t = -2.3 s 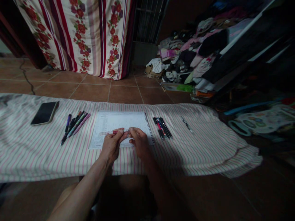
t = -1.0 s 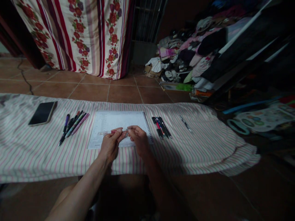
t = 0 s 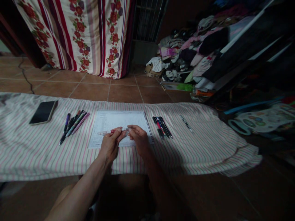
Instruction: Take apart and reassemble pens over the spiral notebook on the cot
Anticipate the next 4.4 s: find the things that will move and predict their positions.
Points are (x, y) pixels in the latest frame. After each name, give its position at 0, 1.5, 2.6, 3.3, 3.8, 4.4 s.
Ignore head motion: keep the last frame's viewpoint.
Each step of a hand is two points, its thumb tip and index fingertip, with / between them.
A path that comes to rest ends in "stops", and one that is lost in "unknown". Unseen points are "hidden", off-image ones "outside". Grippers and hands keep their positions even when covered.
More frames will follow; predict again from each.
right hand: (129, 129)/(128, 127) (133, 127)/(131, 125) (138, 131)/(136, 128) (135, 130)/(134, 127) (139, 129)/(138, 127) (141, 129)/(140, 126)

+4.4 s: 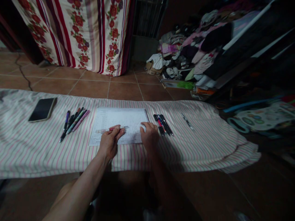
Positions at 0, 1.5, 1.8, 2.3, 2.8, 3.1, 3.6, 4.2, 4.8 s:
pink and white pen: (112, 129) (111, 129) (112, 129) (113, 130) (111, 130) (111, 130) (108, 130) (104, 129) (101, 129)
left hand: (119, 128)/(120, 128) (119, 127)/(120, 128) (120, 128)/(121, 128) (121, 129)/(122, 129) (120, 128)/(121, 128) (120, 128)/(120, 128) (117, 128)/(118, 127) (113, 127)/(114, 127) (111, 127)/(112, 128)
right hand: (142, 127)/(141, 124) (137, 127)/(137, 123) (131, 129)/(129, 125) (131, 128)/(129, 127) (134, 127)/(131, 126) (134, 127)/(132, 125) (136, 126)/(133, 125) (136, 126)/(133, 125) (133, 129)/(131, 128)

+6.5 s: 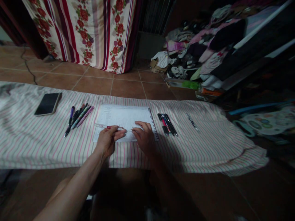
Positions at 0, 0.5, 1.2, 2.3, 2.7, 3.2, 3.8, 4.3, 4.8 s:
pink and white pen: (108, 127) (95, 125) (108, 128) (101, 123) (106, 126) (118, 128) (116, 131) (115, 131) (121, 132)
left hand: (118, 128)/(119, 128) (103, 123)/(106, 124) (110, 126)/(115, 130) (105, 124)/(110, 127) (108, 125)/(111, 131) (120, 125)/(122, 130) (117, 131)/(117, 131) (116, 133)/(118, 131) (118, 135)/(122, 131)
right hand: (134, 131)/(132, 130) (140, 129)/(139, 129) (132, 132)/(132, 131) (135, 130)/(133, 130) (135, 130)/(133, 129) (124, 137)/(128, 124) (126, 135)/(126, 133) (126, 136)/(125, 133) (147, 128)/(146, 126)

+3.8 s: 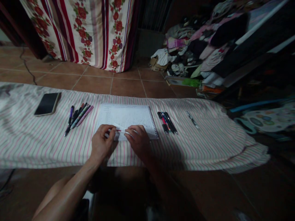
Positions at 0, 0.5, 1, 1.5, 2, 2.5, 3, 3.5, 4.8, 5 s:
pink and white pen: (115, 130) (114, 130) (121, 131) (124, 130) (123, 126) (122, 131) (122, 131) (122, 131) (139, 128) (139, 130)
left hand: (116, 130)/(117, 130) (115, 132)/(118, 129) (118, 133)/(122, 129) (126, 132)/(131, 129) (124, 131)/(128, 128) (119, 132)/(122, 129) (118, 132)/(120, 130) (117, 132)/(120, 129) (129, 132)/(131, 130) (131, 134)/(133, 132)
right hand: (126, 134)/(125, 131) (126, 134)/(125, 132) (147, 126)/(146, 124) (146, 127)/(145, 126) (145, 126)/(144, 126) (144, 128)/(142, 126) (132, 131)/(132, 131) (135, 129)/(134, 131) (147, 126)/(146, 123) (145, 127)/(143, 125)

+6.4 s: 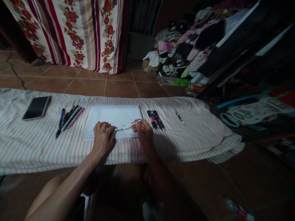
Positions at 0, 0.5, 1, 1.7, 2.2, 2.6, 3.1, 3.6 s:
pink and white pen: (130, 125) (129, 126) (127, 128) (122, 129) (115, 127) (111, 129) (113, 129) (116, 129)
left hand: (114, 131)/(116, 128) (116, 131)/(118, 129) (119, 133)/(122, 131) (121, 132)/(123, 131) (116, 129)/(116, 129) (112, 131)/(113, 130) (112, 132)/(114, 132) (115, 132)/(116, 132)
right hand: (136, 121)/(135, 122) (135, 121)/(135, 122) (133, 122)/(131, 123) (128, 125)/(125, 122) (130, 124)/(127, 123) (125, 126)/(124, 125) (125, 124)/(124, 124) (126, 123)/(127, 122)

